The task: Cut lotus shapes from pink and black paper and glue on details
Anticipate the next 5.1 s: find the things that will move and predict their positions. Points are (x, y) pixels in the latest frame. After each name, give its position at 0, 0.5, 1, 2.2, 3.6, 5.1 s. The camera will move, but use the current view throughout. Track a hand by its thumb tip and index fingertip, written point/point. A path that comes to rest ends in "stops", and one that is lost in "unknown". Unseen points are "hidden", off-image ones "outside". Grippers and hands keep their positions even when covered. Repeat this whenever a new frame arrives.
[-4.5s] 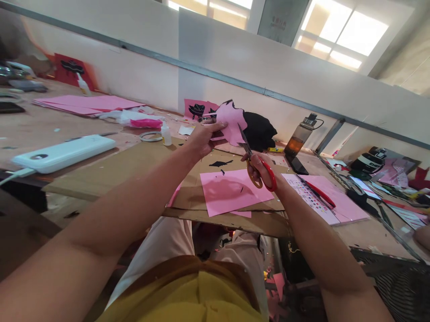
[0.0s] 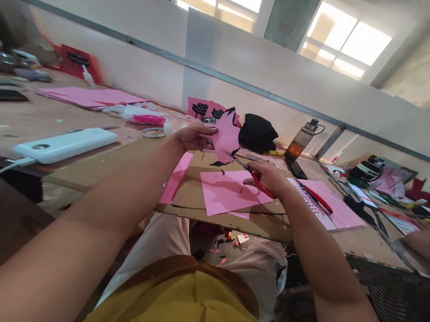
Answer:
scissors with red and yellow handles: (252, 173) (253, 169) (255, 165) (257, 166) (259, 168) (261, 168)
pink and black lotus cutout: (226, 137) (230, 127) (235, 125) (237, 133) (237, 129) (239, 129)
left hand: (217, 131)/(219, 132) (224, 126)/(221, 126) (231, 122)/(224, 125) (235, 131)/(230, 131) (239, 129)/(227, 128) (241, 134)/(232, 130)

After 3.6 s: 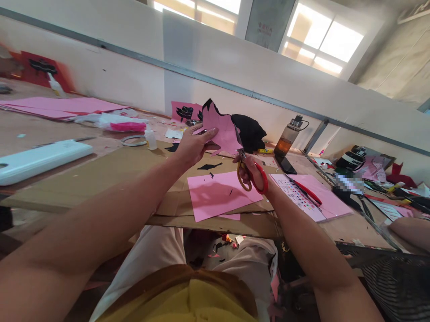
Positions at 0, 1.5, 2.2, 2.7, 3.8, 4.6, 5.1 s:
pink and black lotus cutout: (221, 131) (223, 130) (224, 130) (224, 133) (228, 138) stops
left hand: (223, 130)/(211, 129) (225, 135)/(217, 131) (227, 135)/(219, 131) (214, 121)/(209, 128) (232, 141)/(225, 137) (231, 142)/(229, 138) (234, 142)/(229, 139)
right hand: (244, 156)/(235, 165) (247, 154)/(237, 162) (244, 153)/(239, 161) (242, 155)/(239, 162) (247, 153)/(247, 165) stops

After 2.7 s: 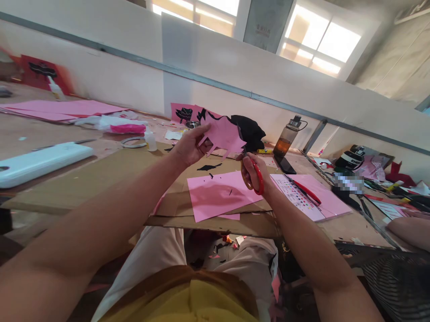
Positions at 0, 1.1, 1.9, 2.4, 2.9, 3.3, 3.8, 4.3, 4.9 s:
scissors with red and yellow handles: (250, 169) (250, 169) (251, 169) (251, 168) (250, 169) (254, 159) (251, 161) (259, 158) (254, 160)
pink and black lotus cutout: (223, 134) (227, 139) (229, 139) (230, 139) (230, 139) (211, 139) (212, 138) (230, 155) (232, 162)
left hand: (213, 122)/(208, 129) (231, 142)/(224, 138) (230, 143)/(228, 138) (233, 143)/(228, 140) (233, 143)/(227, 139) (214, 135)/(211, 137) (214, 135)/(213, 138) (230, 156)/(221, 156) (233, 163)/(228, 159)
right hand: (241, 155)/(239, 163) (246, 153)/(246, 166) (246, 153)/(247, 166) (244, 152)/(247, 166) (243, 153)/(246, 166) (244, 153)/(244, 153) (240, 155)/(240, 156) (254, 148)/(246, 152) (241, 158)/(243, 154)

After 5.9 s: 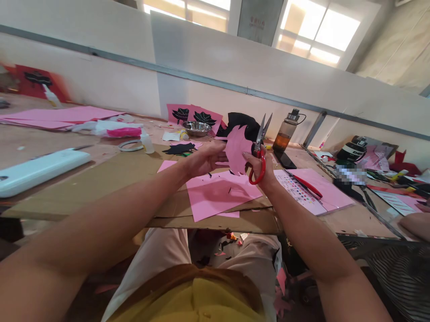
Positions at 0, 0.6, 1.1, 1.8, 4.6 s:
scissors with red and yellow handles: (259, 154) (259, 153) (257, 154) (257, 154) (246, 158)
pink and black lotus cutout: (237, 149) (237, 149) (227, 142) (228, 140) (217, 135)
left hand: (229, 146)/(234, 149) (227, 147)/(229, 150) (227, 148)/(228, 147) (228, 147)/(230, 146) (217, 136)/(213, 135)
right hand: (240, 154)/(249, 150) (242, 152)/(251, 146) (243, 148)/(249, 144) (238, 151)/(246, 144) (238, 152)/(239, 164)

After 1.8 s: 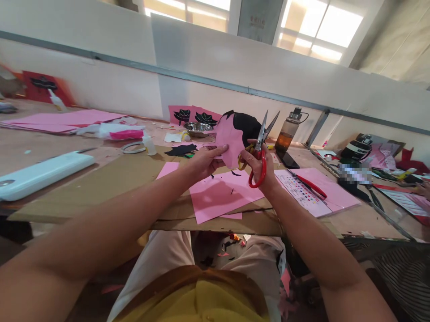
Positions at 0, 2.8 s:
scissors with red and yellow handles: (259, 155) (248, 158)
pink and black lotus cutout: (229, 140) (218, 136)
left hand: (230, 147)/(232, 147) (218, 137)/(214, 136)
right hand: (240, 152)/(248, 144) (240, 153)/(241, 165)

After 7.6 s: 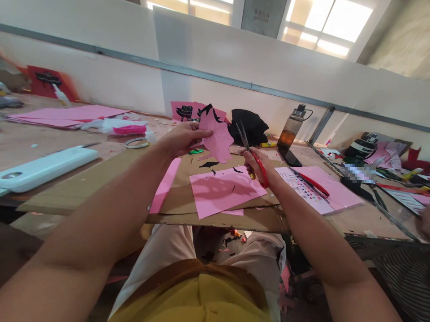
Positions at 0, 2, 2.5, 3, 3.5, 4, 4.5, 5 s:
scissors with red and yellow handles: (251, 158) (251, 170) (251, 171) (250, 169) (258, 157) (258, 158) (256, 159) (257, 153)
pink and black lotus cutout: (216, 135) hidden (214, 131) (214, 135) (223, 148) (234, 152) (235, 155) (231, 165)
right hand: (240, 149)/(241, 156) (241, 161)/(244, 172) (240, 161)/(245, 169) (240, 161)/(242, 169) (247, 150)/(251, 146) (244, 157)/(249, 154) (243, 157)/(249, 151) (251, 158)/(256, 145)

